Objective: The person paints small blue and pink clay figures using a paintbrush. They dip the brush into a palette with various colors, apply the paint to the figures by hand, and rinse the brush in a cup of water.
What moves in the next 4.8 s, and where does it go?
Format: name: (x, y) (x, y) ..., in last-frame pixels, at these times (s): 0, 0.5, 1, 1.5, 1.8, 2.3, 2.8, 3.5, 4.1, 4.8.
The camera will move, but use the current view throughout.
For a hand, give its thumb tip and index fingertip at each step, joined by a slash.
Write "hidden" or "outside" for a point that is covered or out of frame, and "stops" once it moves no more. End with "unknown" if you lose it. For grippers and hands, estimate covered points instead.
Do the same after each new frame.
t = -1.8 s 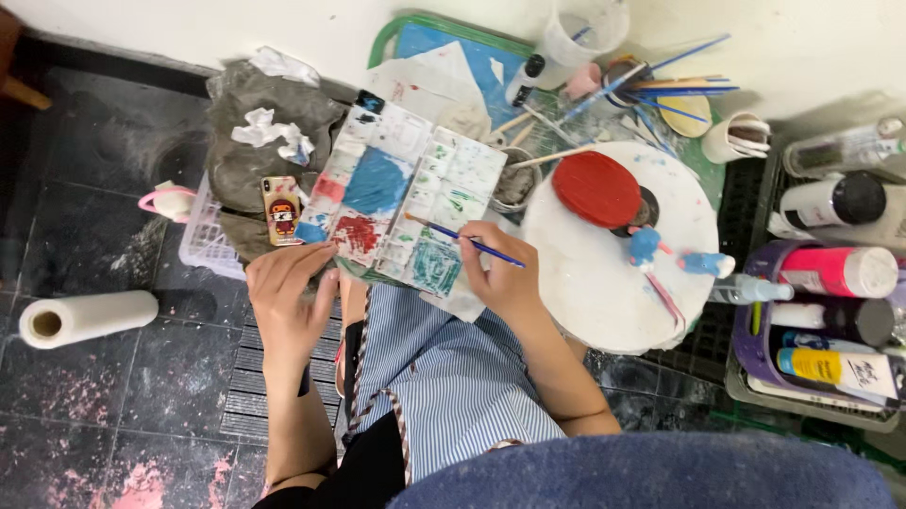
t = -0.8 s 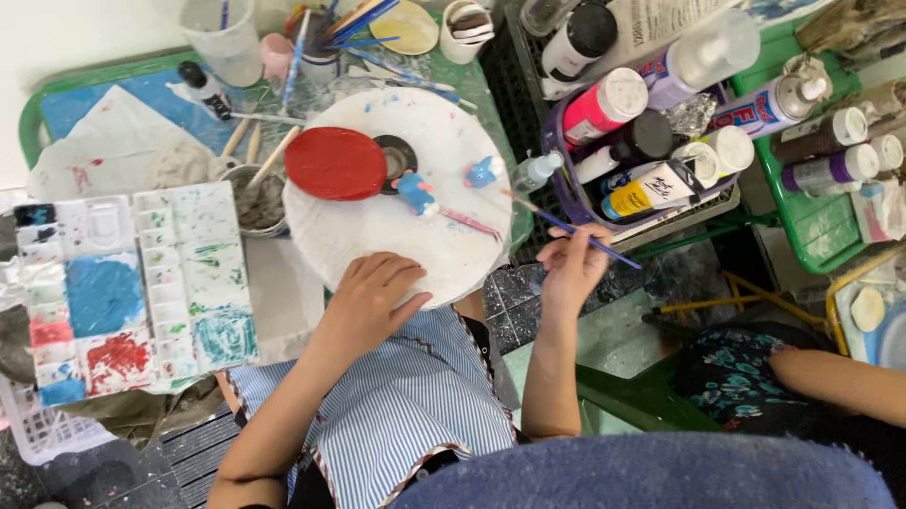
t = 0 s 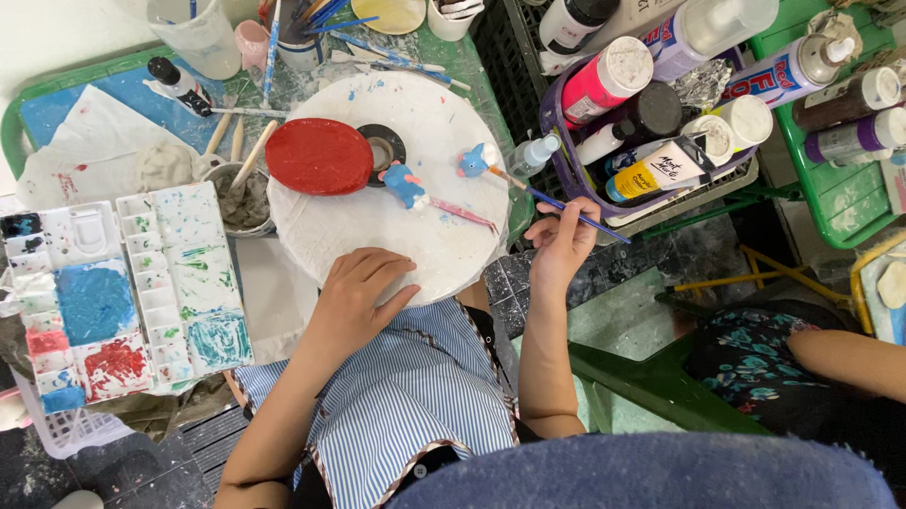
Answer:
blue-handled paintbrush: (559, 205) (558, 209) (557, 210) (568, 212) (576, 211) (570, 212) (569, 205) (543, 228) (546, 226) (578, 220)
left hand: (412, 291)/(408, 267) (412, 290)/(407, 267) (411, 291)/(407, 267) (411, 290)/(407, 266) (411, 290)/(407, 266) (411, 289)/(407, 265) (401, 282)/(399, 263) (401, 280)/(399, 261) (401, 275)/(397, 260) (388, 267)/(383, 258)
right hand: (577, 205)/(570, 207) (574, 209)/(570, 209) (572, 209)/(567, 210) (583, 211)/(579, 211) (590, 207)/(584, 206) (587, 206)/(580, 205) (577, 201)/(573, 201) (534, 222)/(542, 221) (544, 223)/(550, 219) (583, 216)/(577, 214)

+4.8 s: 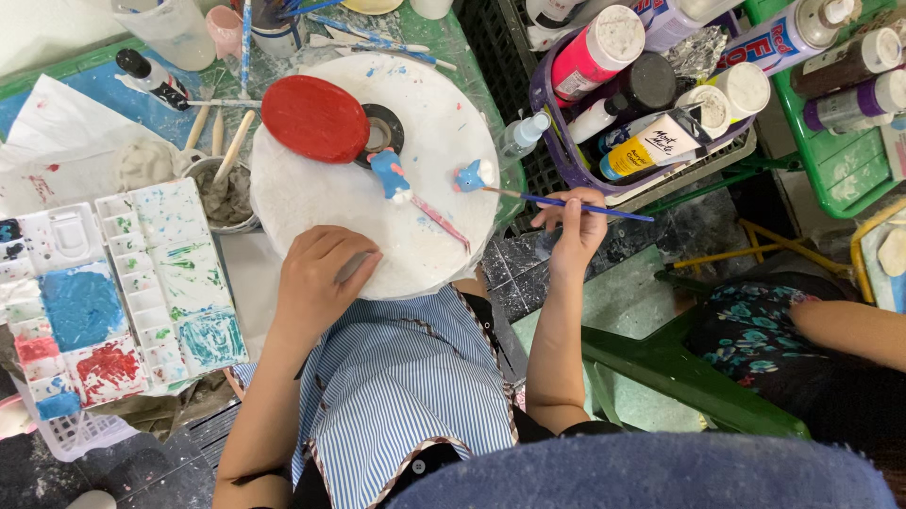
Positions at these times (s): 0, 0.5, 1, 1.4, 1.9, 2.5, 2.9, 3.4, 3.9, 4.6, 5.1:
blue-handled paintbrush: (569, 204) (581, 210) (573, 278) (550, 269) (515, 255) (515, 249) (515, 259) (512, 274) (503, 259) (487, 256) (494, 259)
round white turntable: (375, 174) (379, 178) (392, 195) (395, 191) (389, 178) (381, 180) stops
left hand: (374, 258)/(368, 249) (375, 252)/(365, 247) (360, 263)/(344, 243) (367, 302)/(350, 277) (320, 260)/(312, 235) (314, 259)/(304, 236) stops
right hand: (575, 199)/(568, 198) (588, 206)/(582, 204) (569, 274)/(573, 272) (543, 263)/(546, 262) (510, 249)/(510, 248) (515, 245)/(512, 246) (505, 254)/(503, 252) (498, 268)/(495, 264) (512, 253)/(499, 254) (501, 251)/(485, 253) (508, 252)/(494, 255)

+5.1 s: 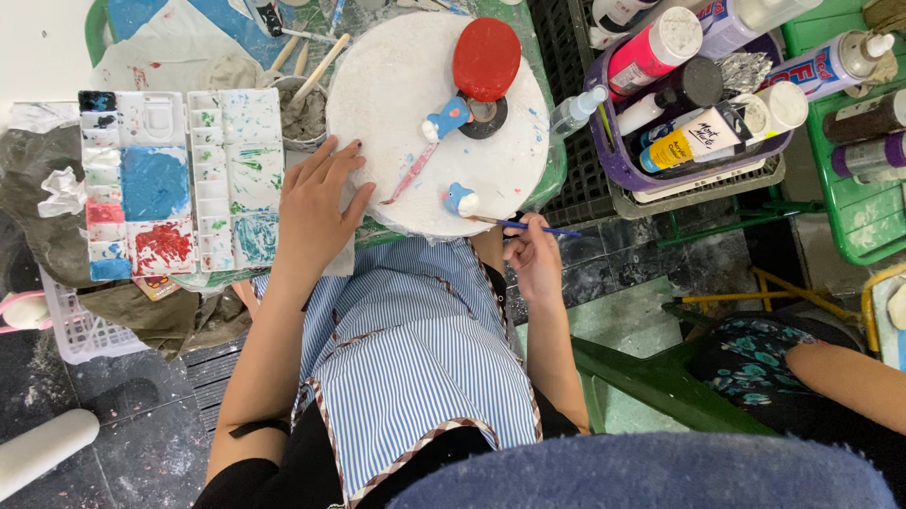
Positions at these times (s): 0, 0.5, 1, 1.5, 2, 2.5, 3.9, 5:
blue-handled paintbrush: (524, 226) (527, 227) (543, 221) (552, 231) (549, 246) (536, 258) (491, 269) (554, 253)
left hand: (369, 186)/(358, 164) (369, 187)/(357, 163) (368, 182)/(355, 159) (368, 180)/(356, 156) (368, 177)/(355, 155) (368, 177)/(354, 152) (394, 233)/(386, 226) (431, 259)/(427, 242)
right hand: (539, 220)/(525, 222) (539, 223)/(521, 220) (552, 215)/(537, 215) (552, 220)/(539, 224) (541, 235)/(533, 232) (525, 243)/(518, 240) (474, 257)/(476, 254) (547, 247)/(543, 244)

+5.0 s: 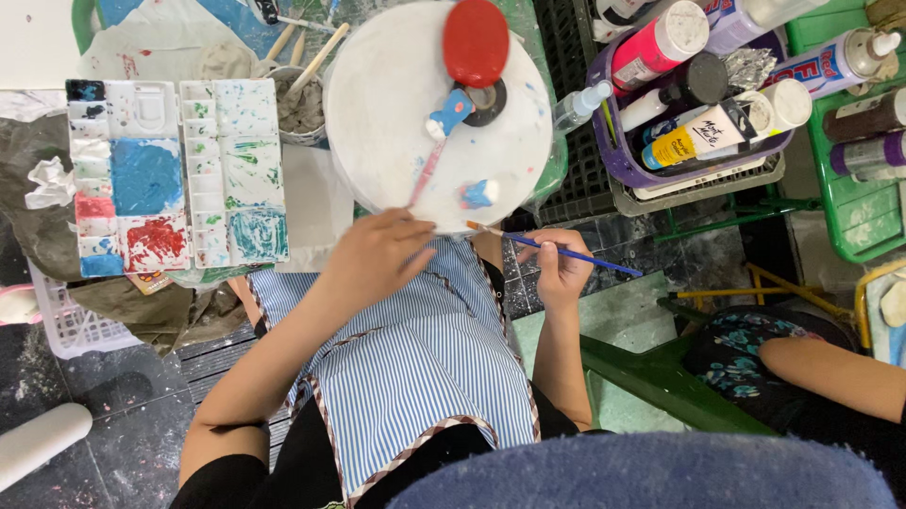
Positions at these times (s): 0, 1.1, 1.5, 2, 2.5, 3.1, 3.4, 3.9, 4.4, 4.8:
blue-handled paintbrush: (553, 249) (598, 210) (564, 203) (571, 177) (582, 143) (589, 138) (588, 145) (583, 135) (549, 142) (547, 146)
left hand: (430, 254)/(426, 236) (443, 254)/(444, 229) (421, 240)/(418, 212) (449, 256)/(451, 233) (451, 256)/(454, 233) (449, 255)/(452, 232) (449, 254)/(453, 231) (441, 262)/(445, 245) (425, 243)/(426, 229) (426, 243)/(426, 231)
right hand: (547, 242)/(543, 239) (595, 201)/(598, 195) (561, 188)/(561, 180) (566, 167)/(568, 158) (579, 136)/(576, 126) (594, 134)/(586, 128) (596, 141)/(587, 135) (584, 129)/(586, 127) (541, 130)/(539, 124) (544, 140)/(541, 131)

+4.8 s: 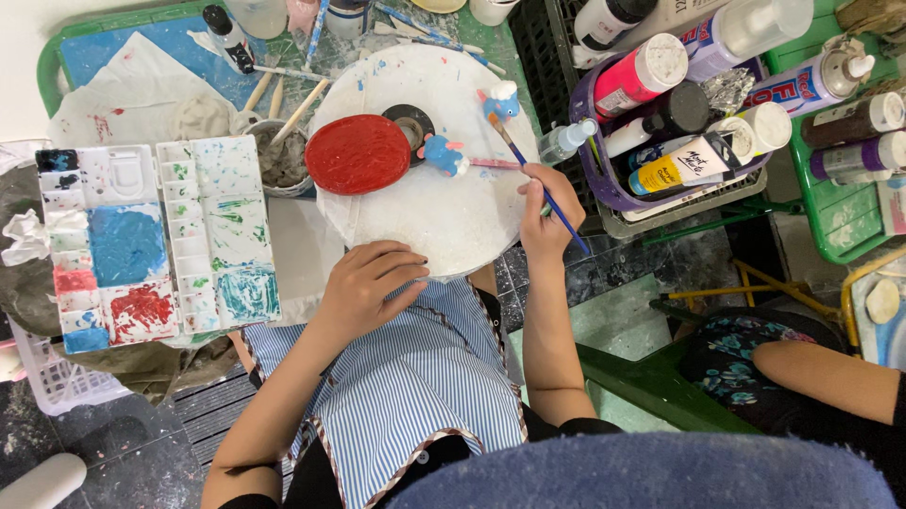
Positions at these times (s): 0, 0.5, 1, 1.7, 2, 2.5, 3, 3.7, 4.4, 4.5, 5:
blue-handled paintbrush: (538, 182) (550, 188) (527, 174) (534, 183) (543, 180) (543, 175) (563, 184) (565, 177) (539, 223) (548, 212) (545, 193)
round white turntable: (425, 160) (425, 160) (425, 160) (425, 160) (425, 160) (425, 160) (425, 160) (424, 159) (430, 166) (430, 170) (414, 176)
left hand: (421, 285)/(421, 274) (422, 285)/(419, 274) (423, 284)/(419, 273) (421, 285)/(421, 272) (420, 283)/(418, 272) (420, 283)/(417, 271) (420, 282)/(417, 270) (435, 303)/(435, 289) (329, 243)/(306, 205) (331, 246)/(307, 205) (348, 113)/(334, 59)
right hand: (535, 177)/(531, 168) (551, 185)/(544, 174) (521, 170)/(521, 158) (527, 179)/(526, 167) (537, 173)/(534, 163) (538, 172)/(535, 161) (560, 179)/(555, 170) (566, 172)/(560, 165) (551, 227)/(546, 220) (557, 214)/(553, 207) (555, 198)/(550, 191)

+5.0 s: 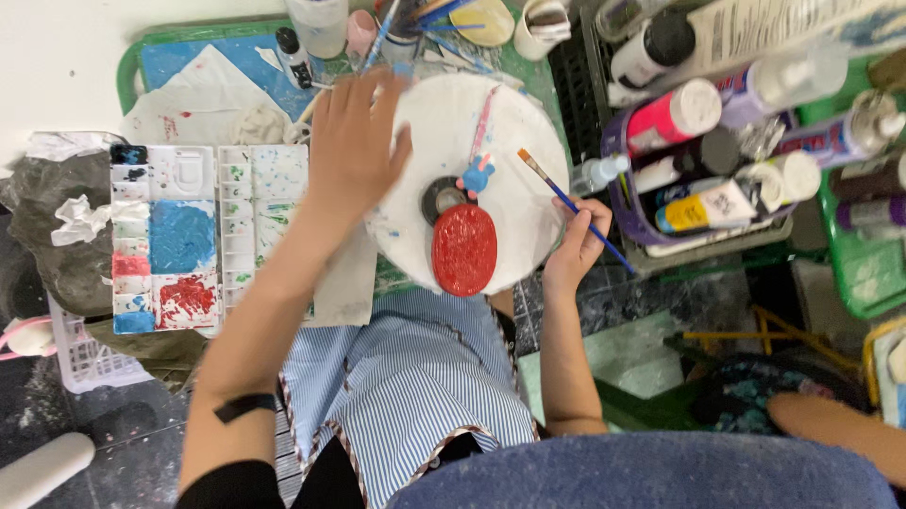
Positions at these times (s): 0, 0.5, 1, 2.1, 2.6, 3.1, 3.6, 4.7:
blue-handled paintbrush: (576, 211) (584, 212) (579, 205) (574, 205) (573, 205) (573, 207) (564, 198) (559, 197)
blue clay figure with white hat: (402, 71) (402, 71) hidden hidden hidden hidden (383, 128) (503, 198)
left hand: (403, 130)/(397, 83) (327, 91)/(331, 96) (394, 95)/(393, 92) (393, 91)/(394, 95) (392, 95)/(388, 97) (376, 69)/(372, 64) (383, 146)/(368, 76) (491, 238)/(483, 181)
right hand: (586, 216)/(581, 210) (592, 214)/(584, 204) (584, 208)/(575, 199) (578, 206)/(568, 199) (577, 204)/(566, 197) (578, 207)/(567, 200) (560, 210)/(554, 199) (525, 225)/(552, 201)

